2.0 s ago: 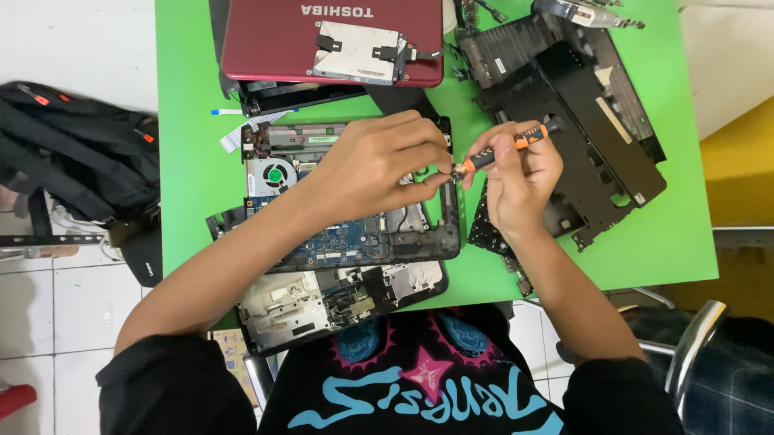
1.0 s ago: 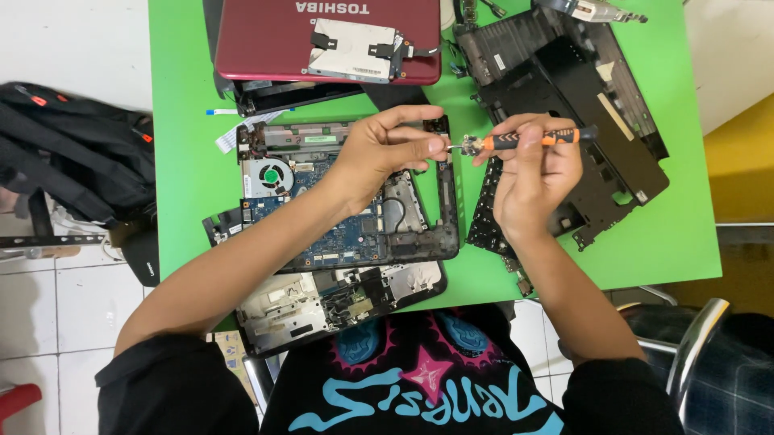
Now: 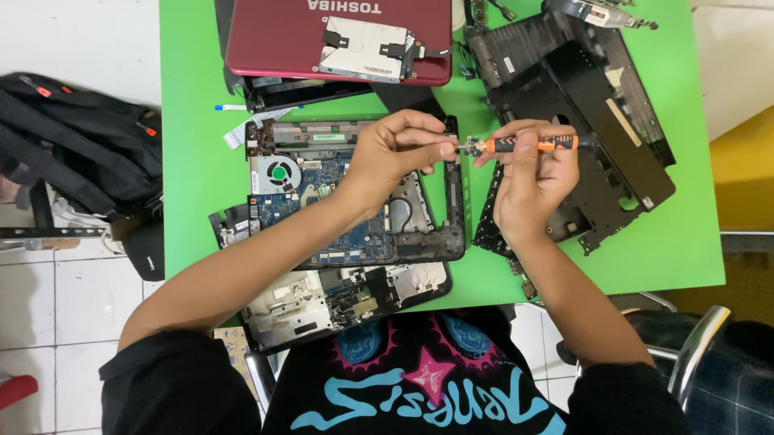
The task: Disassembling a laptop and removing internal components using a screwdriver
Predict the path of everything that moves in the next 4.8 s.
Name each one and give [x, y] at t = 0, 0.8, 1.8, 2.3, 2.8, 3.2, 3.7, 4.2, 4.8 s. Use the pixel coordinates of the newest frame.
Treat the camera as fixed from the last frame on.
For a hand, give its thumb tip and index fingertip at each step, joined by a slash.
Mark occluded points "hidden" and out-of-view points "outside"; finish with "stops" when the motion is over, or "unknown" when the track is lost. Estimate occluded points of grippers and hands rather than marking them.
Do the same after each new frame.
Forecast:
orange and black screwdriver: [526, 144] [529, 133] [516, 115] [491, 112] [483, 109] [479, 105] [462, 100] [460, 100] [449, 100]
left hand: [453, 151]/[444, 127] [451, 142]/[457, 136] [441, 143]/[444, 127] [423, 157]/[434, 135] [424, 157]/[435, 135] [428, 155]/[435, 126] stops
right hand: [533, 133]/[525, 135] [546, 121]/[532, 122] [529, 98]/[515, 103] [482, 105]/[484, 107] [474, 103]/[475, 104] [467, 100]/[474, 104] [444, 98]/[457, 106] [431, 106]/[468, 47] [448, 93]/[461, 49]

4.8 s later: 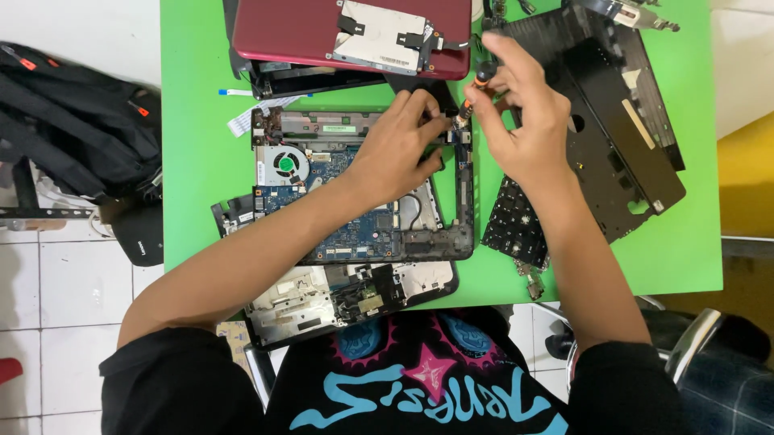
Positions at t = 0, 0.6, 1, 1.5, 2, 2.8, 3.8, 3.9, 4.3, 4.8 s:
orange and black screwdriver: [473, 97] [483, 96] [486, 90] [490, 99] [488, 95] [484, 93] [488, 95] stops
right hand: [472, 89]/[491, 44] [501, 86]/[515, 66] [497, 87]/[514, 68] [489, 101]/[522, 84] [473, 92]/[511, 64] [489, 92]/[505, 68] [485, 93]/[521, 64] [489, 91]/[520, 63] [480, 97]/[519, 72] [501, 93]/[522, 72]

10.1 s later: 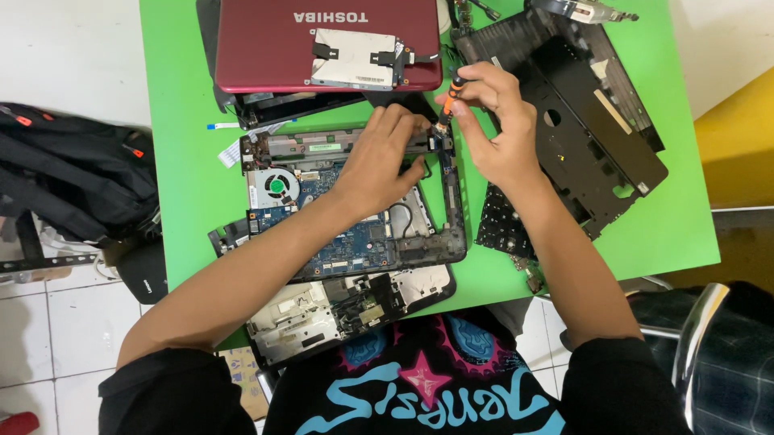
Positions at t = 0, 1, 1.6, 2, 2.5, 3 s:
orange and black screwdriver: [450, 104] [453, 103] [499, 80] [499, 82] [503, 101] [477, 100]
left hand: [422, 159]/[424, 128] [419, 159]/[423, 131] [415, 165]/[439, 133] [420, 170]/[436, 134] [437, 197]/[450, 176] [441, 163]/[437, 128]
right hand: [456, 103]/[463, 75] [453, 102]/[471, 72] [506, 70]/[545, 45] [509, 66]/[544, 40] [518, 68]/[548, 64] [503, 91]/[521, 62]

